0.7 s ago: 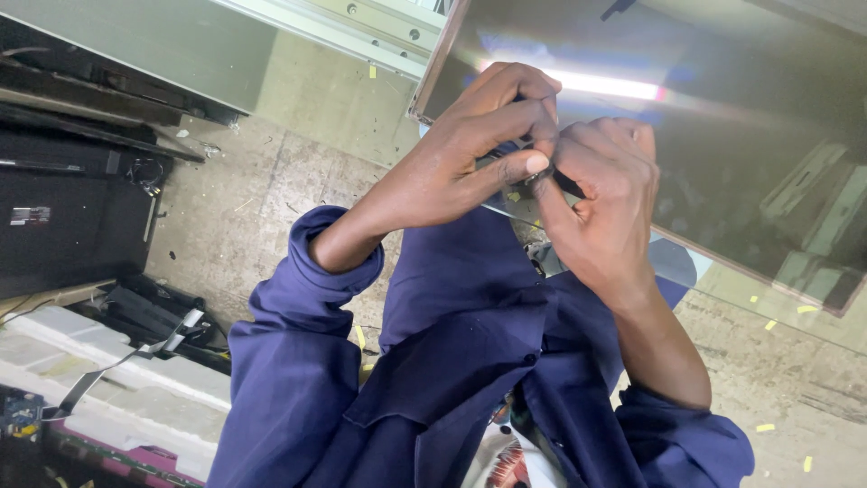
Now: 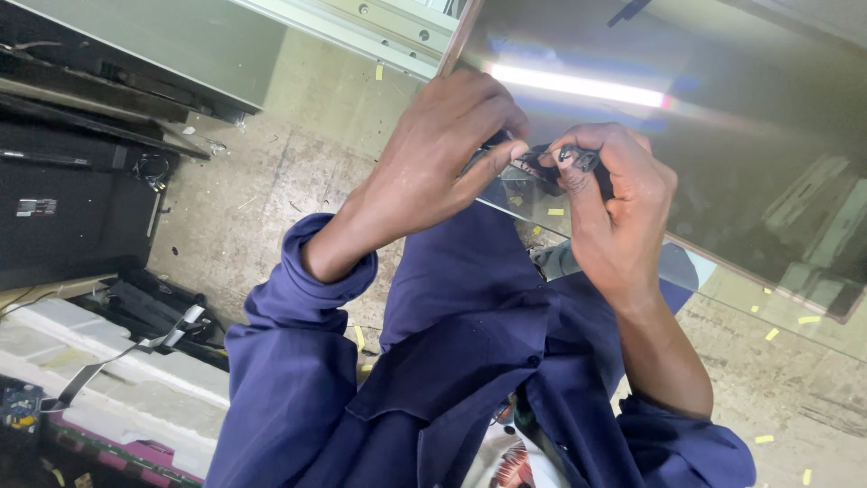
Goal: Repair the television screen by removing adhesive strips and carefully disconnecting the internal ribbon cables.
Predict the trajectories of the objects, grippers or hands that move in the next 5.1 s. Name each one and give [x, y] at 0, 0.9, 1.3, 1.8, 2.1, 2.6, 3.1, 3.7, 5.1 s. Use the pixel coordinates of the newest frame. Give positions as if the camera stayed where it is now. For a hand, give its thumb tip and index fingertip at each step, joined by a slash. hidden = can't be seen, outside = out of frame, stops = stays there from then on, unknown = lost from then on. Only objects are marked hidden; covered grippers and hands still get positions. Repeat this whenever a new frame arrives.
black adhesive strip: [574, 157] [522, 163] [551, 167] [623, 179] [550, 196] [502, 277] [406, 265] hidden hidden
left hand: [526, 150]/[520, 140] [495, 144]/[489, 149] [482, 143]/[504, 145] [476, 145]/[500, 146] [494, 195]/[514, 152] [399, 226]/[426, 239] [399, 228]/[405, 236] [325, 208]/[336, 227] [283, 213]/[279, 204]
right hand: [566, 149]/[550, 154] [517, 153]/[509, 167] [515, 152]/[524, 159] [584, 161]/[585, 156] [524, 187]/[515, 186] [464, 261]/[455, 256] [412, 273]/[405, 263] [475, 305]/[473, 280] [450, 298]/[472, 233]

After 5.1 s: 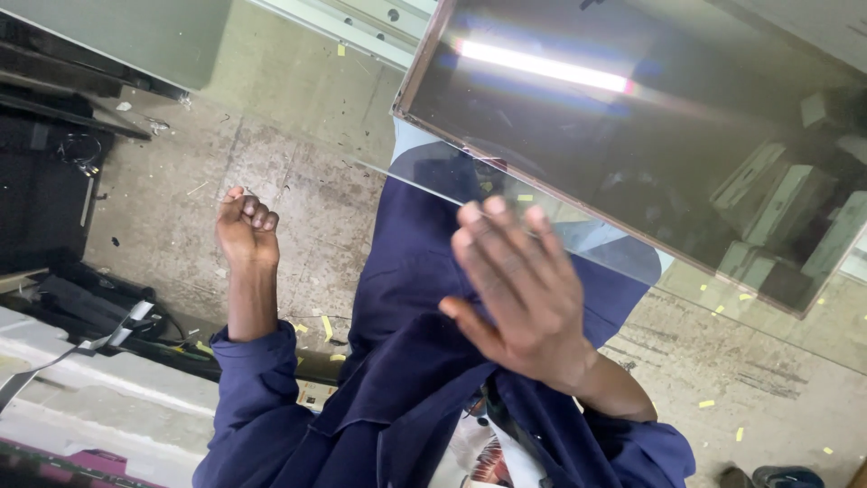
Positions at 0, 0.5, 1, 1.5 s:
left hand: [243, 202]/[239, 193] [227, 169]/[241, 172] [224, 166]/[227, 160] [219, 163]/[231, 153]
right hand: [439, 302]/[462, 233] [534, 203]/[581, 126] [513, 218]/[554, 134] [510, 208]/[549, 126]

